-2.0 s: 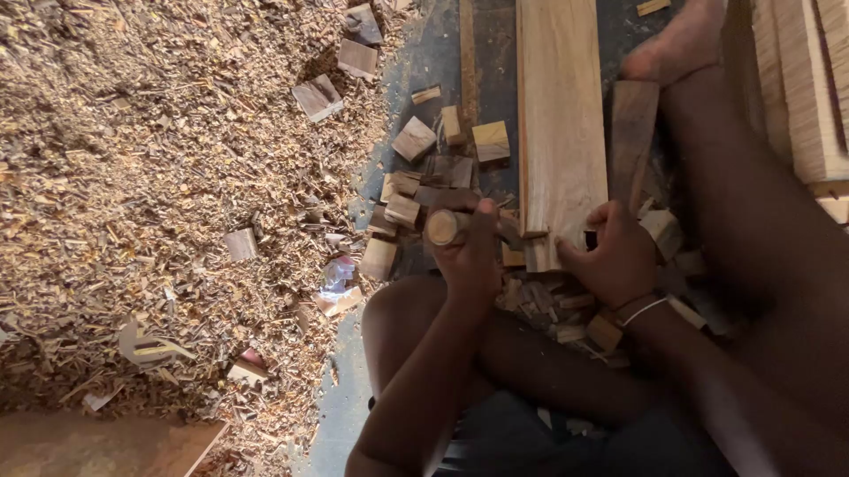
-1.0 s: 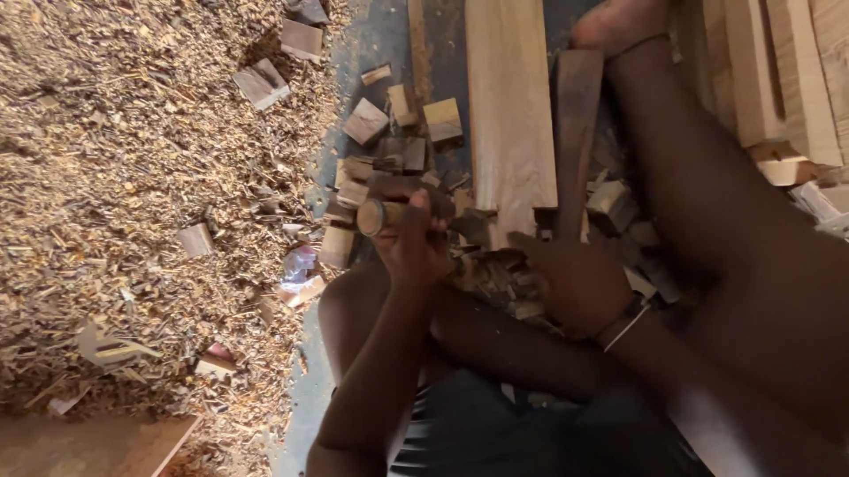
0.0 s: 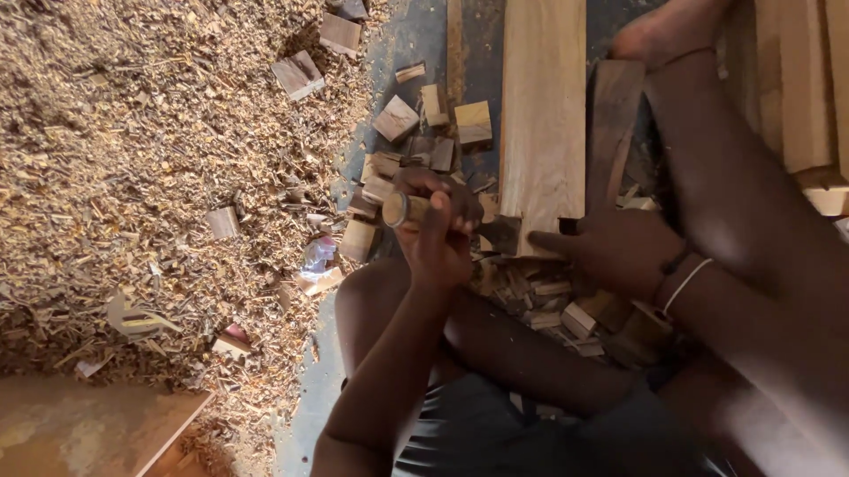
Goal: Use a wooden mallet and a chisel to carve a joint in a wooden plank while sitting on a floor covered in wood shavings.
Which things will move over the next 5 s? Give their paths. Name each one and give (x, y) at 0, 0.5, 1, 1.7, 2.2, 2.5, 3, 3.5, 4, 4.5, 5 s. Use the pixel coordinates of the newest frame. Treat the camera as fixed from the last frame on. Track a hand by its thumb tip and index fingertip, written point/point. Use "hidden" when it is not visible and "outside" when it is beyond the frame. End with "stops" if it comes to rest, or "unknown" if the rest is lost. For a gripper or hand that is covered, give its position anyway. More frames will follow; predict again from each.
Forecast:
wooden-handled chisel: (432, 219) (431, 215) (438, 225) (452, 221) (455, 219) (458, 216) (463, 216) (463, 216) (476, 210) (513, 218) (503, 200)
left hand: (440, 194)/(439, 190) (435, 187)/(434, 187) (429, 196)/(429, 203) (467, 196)/(456, 198) (474, 195)/(460, 199) (477, 191)/(464, 197) (488, 194)/(474, 200) (486, 192)/(469, 197) (510, 190)/(498, 196) (549, 203)/(535, 217) (539, 187)/(525, 200)
right hand: (579, 259)/(532, 238) (596, 290)/(547, 256) (495, 317)/(538, 242) (499, 329)/(527, 261) (499, 339)/(515, 271) (497, 352)/(505, 278) (496, 363)/(498, 283) (493, 368)/(497, 281) (512, 374)/(507, 296) (628, 197)/(598, 166) (581, 279)/(527, 252)

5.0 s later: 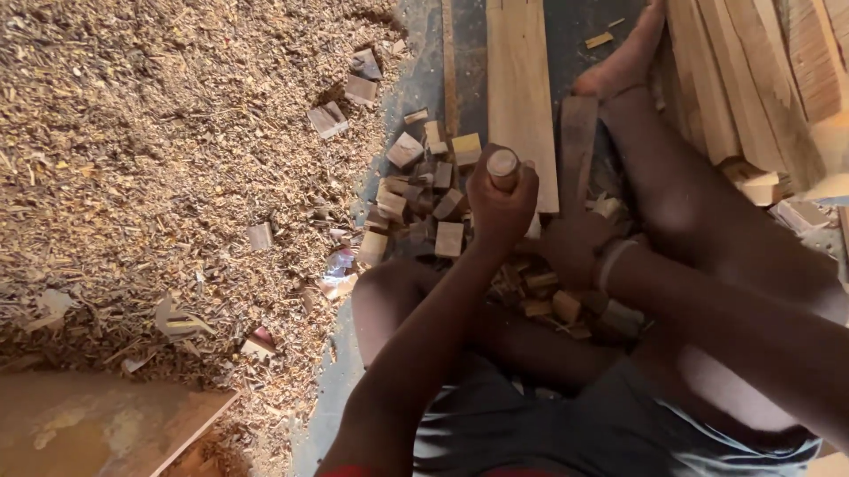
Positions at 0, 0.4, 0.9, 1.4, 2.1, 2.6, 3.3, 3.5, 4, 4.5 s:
wooden-handled chisel: (503, 174) (503, 179) (505, 173) (512, 166) (514, 164) (525, 163) (514, 155) (518, 151) (522, 153) (529, 159)
dark wooden mallet: (576, 162) (576, 162) (578, 182) (642, 201) (612, 22) (833, 70) outside outside (807, 21) (573, 112)
left hand: (528, 161)/(519, 172) (528, 167)/(517, 181) (531, 161)/(520, 172) (537, 155)/(526, 163) (540, 153)/(529, 162) (551, 164)/(541, 169) (541, 153)/(531, 161) (542, 150)/(535, 156) (554, 155)/(531, 172) (558, 150)/(544, 171)
right hand: (568, 258)/(523, 243) (559, 202)/(585, 198) (568, 199)/(592, 227) (642, 219)/(610, 231) (633, 126)/(682, 48) (731, 86)/(747, 48) (674, 38)/outside (682, 37)/(699, 35) (700, 87)/(703, 88) (621, 156)/(651, 122)

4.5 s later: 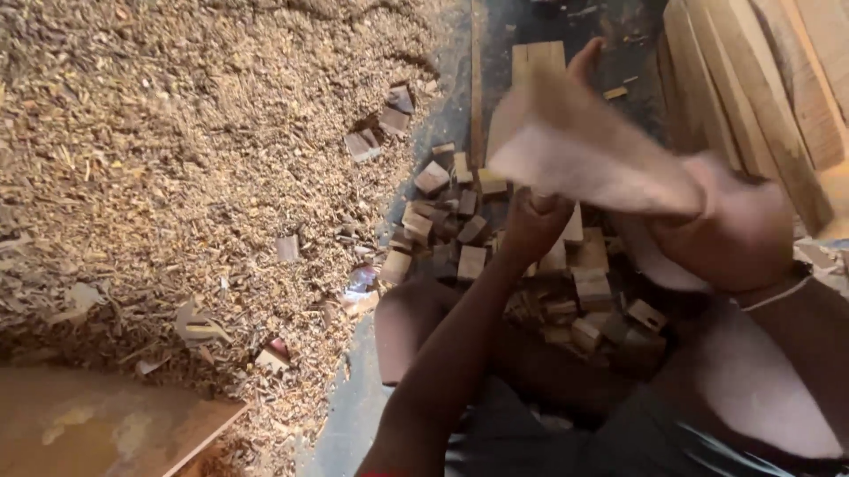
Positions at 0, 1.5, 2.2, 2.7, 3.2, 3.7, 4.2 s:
wooden-handled chisel: (541, 203) (533, 201) (539, 212) (515, 213) (481, 205) (478, 212) (513, 213)
dark wooden mallet: (590, 156) (734, 93) (595, 148) (584, 182) (672, 192) (658, 220) (651, 218)
left hand: (569, 196)/(555, 214) (560, 199)/(549, 208) (566, 204)/(551, 221) (549, 206)/(539, 213) (502, 183)/(497, 195) (536, 221)/(523, 223) (549, 202)/(534, 217)
right hand: (631, 199)/(657, 171) (673, 200)/(678, 175) (666, 181)/(695, 166) (629, 255)/(648, 210) (629, 275)/(637, 272) (633, 300)/(642, 301) (626, 308)/(638, 292)

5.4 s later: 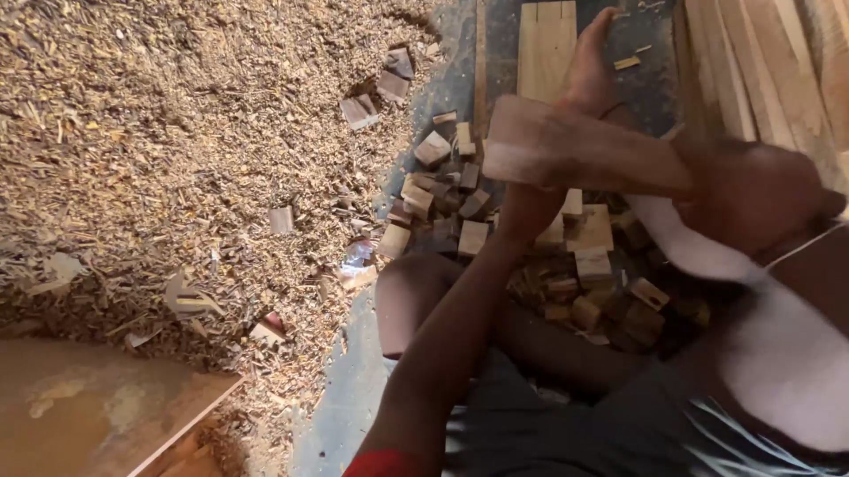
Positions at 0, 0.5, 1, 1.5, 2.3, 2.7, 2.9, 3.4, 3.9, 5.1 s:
wooden-handled chisel: hidden (543, 190) (477, 174) (501, 154) (537, 163) (537, 153) (554, 147) (526, 152) (498, 157) (544, 174)
dark wooden mallet: (584, 151) (594, 139) (699, 154) (691, 154) (799, 172) (640, 88) (789, 49) (578, 141) (673, 180) (798, 163)
left hand: (568, 173)/(559, 164) (575, 189)/(559, 186) (500, 147)/(495, 148) (533, 155)/(524, 155) (562, 156)/(545, 172) (560, 151)/(554, 149) (573, 147)/(566, 154) (565, 152)/(549, 159) (529, 142)/(508, 148) (574, 158)/(558, 173)
right hand: (679, 176)/(693, 157) (669, 189)/(679, 139) (657, 235)/(720, 167) (647, 239)/(662, 236) (724, 186)/(716, 190) (770, 114)/(762, 114) (711, 116)/(722, 105) (664, 172)/(668, 132) (636, 254)/(652, 267) (667, 238)/(727, 215)

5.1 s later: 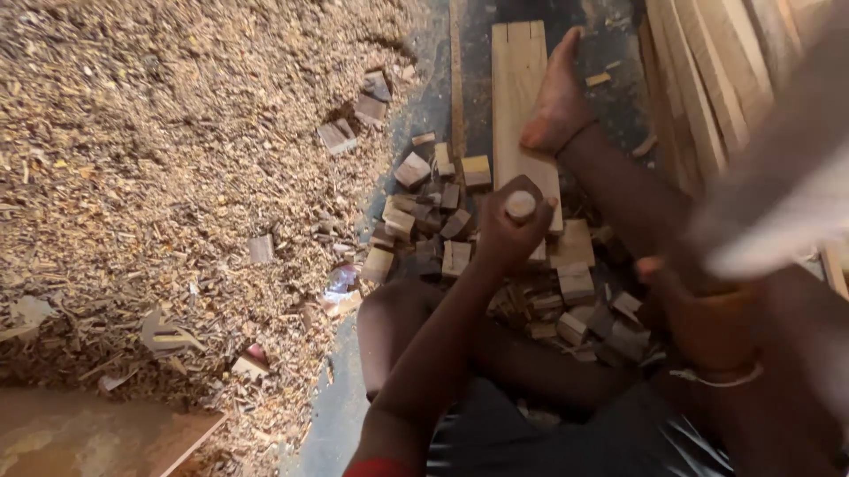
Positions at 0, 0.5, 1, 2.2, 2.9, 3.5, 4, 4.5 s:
wooden-handled chisel: (520, 209) (522, 207) (533, 204) (494, 199) (485, 182) (497, 179) (505, 183) hidden
dark wooden mallet: (769, 192) hidden hidden (656, 192) (659, 211) (726, 175) (608, 98) (555, 172)
left hand: (549, 193)/(534, 207) (555, 205)/(534, 220) (555, 201)/(551, 197) (539, 188)/(527, 178) (505, 177)/(498, 191) (530, 178)/(515, 186) (529, 179)/(516, 195) (531, 182)/(522, 190)

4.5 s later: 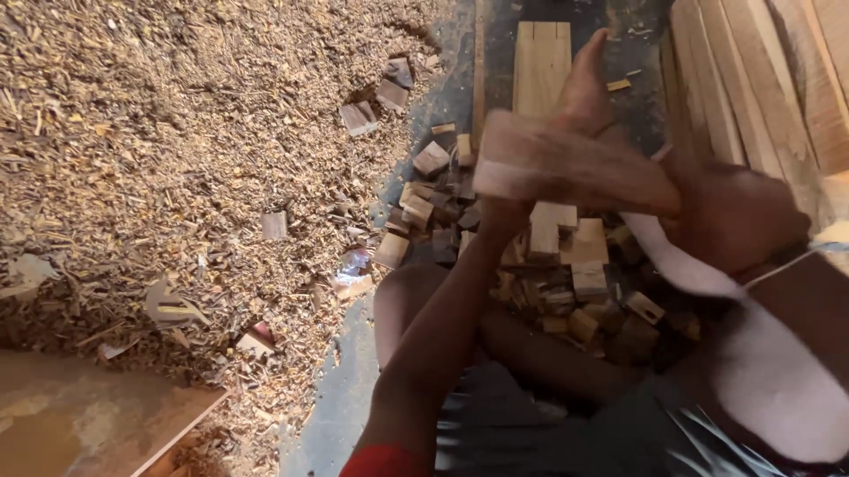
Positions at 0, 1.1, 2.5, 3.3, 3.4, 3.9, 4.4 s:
wooden-handled chisel: hidden (499, 178) (564, 182) (503, 179) (489, 166) (538, 173) (558, 176)
dark wooden mallet: (573, 166) (657, 204) hidden (643, 152) (721, 118) (610, 279) (769, 232)
left hand: (546, 176)/(535, 183) (520, 161)/(501, 163) (594, 183)/(578, 192) (540, 167)/(529, 174) (515, 162)/(507, 176) (571, 177)/(554, 188) (579, 170)/(572, 161)
right hand: (647, 199)/(667, 161) (632, 283)/(643, 274) unknown

